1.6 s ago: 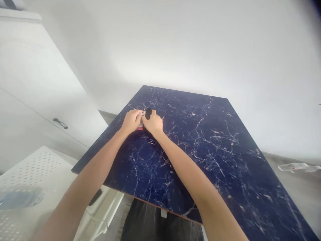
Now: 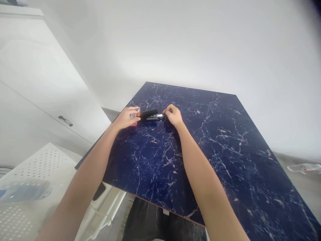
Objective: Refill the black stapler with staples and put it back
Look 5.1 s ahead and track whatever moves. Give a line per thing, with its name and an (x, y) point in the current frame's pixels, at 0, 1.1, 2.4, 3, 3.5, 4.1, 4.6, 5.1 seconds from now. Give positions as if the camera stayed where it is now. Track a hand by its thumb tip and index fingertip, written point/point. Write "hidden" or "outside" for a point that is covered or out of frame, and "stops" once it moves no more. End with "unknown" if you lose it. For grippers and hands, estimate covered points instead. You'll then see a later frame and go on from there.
red and white staple box: (134, 116) (133, 119) hidden (150, 122) stops
left hand: (142, 118)/(141, 115) (137, 118)/(132, 115) (156, 125)/(159, 126) (176, 143)/(181, 141) (185, 147)/(192, 145) stops

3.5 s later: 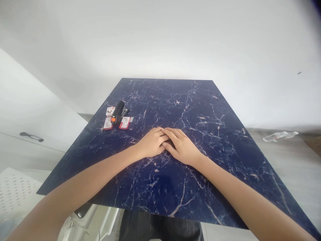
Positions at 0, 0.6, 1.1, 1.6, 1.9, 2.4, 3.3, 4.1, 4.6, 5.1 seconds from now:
black stapler: (117, 113) (117, 113) (117, 113) (117, 113) (117, 113) (117, 113) (155, 141) (159, 141) stops
white staple box: (110, 112) (110, 112) (110, 112) (110, 112) (110, 112) (110, 112) (154, 133) (158, 133) stops
red and white staple box: (125, 123) (125, 123) (125, 123) (125, 123) (125, 123) (125, 123) (154, 153) (155, 158) stops
silver strip of staples: (131, 120) (131, 120) (131, 120) (131, 120) (131, 120) (131, 120) (173, 143) (181, 149) hidden hidden
left hand: (165, 142)/(171, 139) (165, 143)/(171, 139) (166, 143)/(172, 139) (166, 143)/(171, 139) (166, 143)/(172, 140) (157, 133)/(161, 130) (149, 151)/(161, 136) (145, 143)/(148, 139) (146, 139)/(146, 139) (147, 144)/(147, 139)
right hand: (164, 143)/(160, 129) (166, 144)/(161, 130) (166, 144)/(161, 130) (166, 144)/(161, 130) (166, 144)/(161, 130) (164, 146)/(161, 131) (178, 130)/(175, 122) (177, 141)/(177, 143) (170, 145)/(170, 142) (175, 144)/(173, 142)

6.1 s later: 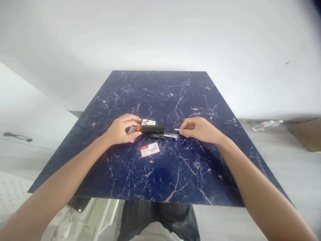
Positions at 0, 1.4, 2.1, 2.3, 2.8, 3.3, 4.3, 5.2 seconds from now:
black stapler: (152, 130) (152, 131) (153, 130) (152, 130) (154, 125) (160, 129) (159, 124) (161, 128)
red and white staple box: (149, 149) (149, 149) (149, 149) (149, 149) (149, 149) (151, 153) (148, 134) (150, 143)
silver strip of staples: (178, 130) (170, 132) hidden hidden hidden hidden hidden hidden
left hand: (140, 132)/(140, 128) (140, 136)/(140, 131) (145, 135)/(145, 128) (146, 135)/(147, 128) (151, 134)/(151, 120) (149, 159)/(153, 149) (148, 140)/(152, 132) (127, 135)/(137, 127)
right hand: (181, 133)/(181, 132) (175, 139)/(178, 140) (166, 153)/(162, 146) (165, 153)/(161, 145) (167, 139)/(164, 135) (162, 140)/(164, 127) (163, 139)/(164, 118) (162, 141)/(163, 120)

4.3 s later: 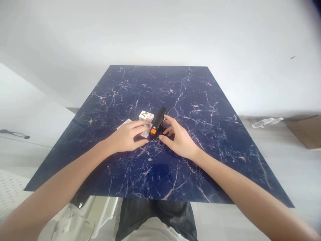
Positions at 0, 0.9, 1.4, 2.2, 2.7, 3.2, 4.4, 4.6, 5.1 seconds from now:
black stapler: (157, 122) (160, 125) (160, 126) (160, 125) (160, 125) (160, 125) (182, 110) (208, 102) (236, 100)
white staple box: (146, 116) (146, 116) (146, 116) (146, 116) (145, 118) (149, 119) (173, 107) (199, 103) (224, 102)
red and white staple box: (146, 132) (224, 118) stops
red and white staple box: (124, 125) (125, 128) (147, 132) (151, 134) (150, 134) (150, 134) (174, 117) (200, 110) (224, 109)
left hand: (146, 138)/(151, 130) (124, 133)/(135, 124) (147, 140)/(149, 128) (150, 144)/(155, 130) (143, 123)/(148, 114) (139, 127)/(154, 120) (174, 128)/(173, 98) (203, 119)/(200, 92) (225, 119)/(223, 92)
right hand: (161, 137)/(162, 116) (160, 139)/(162, 117) (160, 139)/(162, 117) (160, 138)/(161, 118) (160, 138)/(161, 118) (160, 138)/(161, 117) (180, 123)/(183, 106) (208, 109)/(209, 100) (232, 102)/(234, 100)

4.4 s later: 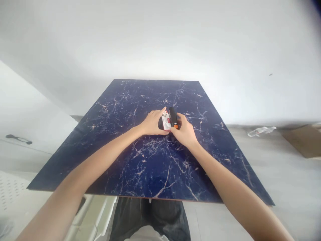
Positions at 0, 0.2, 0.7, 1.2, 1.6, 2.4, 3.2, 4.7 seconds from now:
black stapler: (173, 117) (196, 111) (220, 110) (218, 113) stops
white staple box: (165, 114) (188, 112) (210, 111) (205, 110) stops
red and white staple box: (167, 124) (190, 118) (211, 117) stops
left hand: (167, 133)/(166, 108) (193, 126)/(189, 102) (212, 125)/(209, 103) (176, 121)/(178, 113) (154, 127)/(158, 126) (153, 125)/(158, 126) stops
right hand: (172, 128)/(175, 114) (196, 117)/(197, 109) (216, 111)/(219, 110) (184, 116)/(184, 108) (148, 129)/(144, 118) (155, 126)/(146, 118) (156, 126)/(146, 117) (179, 110)/(176, 111)

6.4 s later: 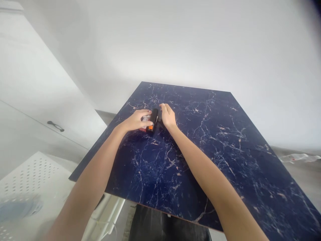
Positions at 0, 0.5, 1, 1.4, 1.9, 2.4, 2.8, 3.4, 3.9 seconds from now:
black stapler: (153, 120) (157, 119) (156, 119) (157, 118) (161, 116) (161, 115) (155, 122) stops
red and white staple box: (145, 121) hidden hidden hidden hidden hidden (141, 118) (165, 127) (164, 120)
left hand: (152, 123)/(155, 115) (157, 126)/(156, 111) (149, 122)/(154, 113) (150, 123)/(154, 115) (152, 120)/(153, 111) (154, 117)/(152, 108) (138, 123)/(139, 118) (167, 130)/(164, 126) (162, 123)/(159, 120)
right hand: (163, 104)/(158, 107) (162, 112)/(159, 108) (164, 118)/(158, 119) (170, 112)/(165, 110) (158, 121)/(156, 123) (159, 120)/(154, 116) (161, 120)/(157, 116) (176, 112)/(171, 109) (185, 141)/(180, 142)

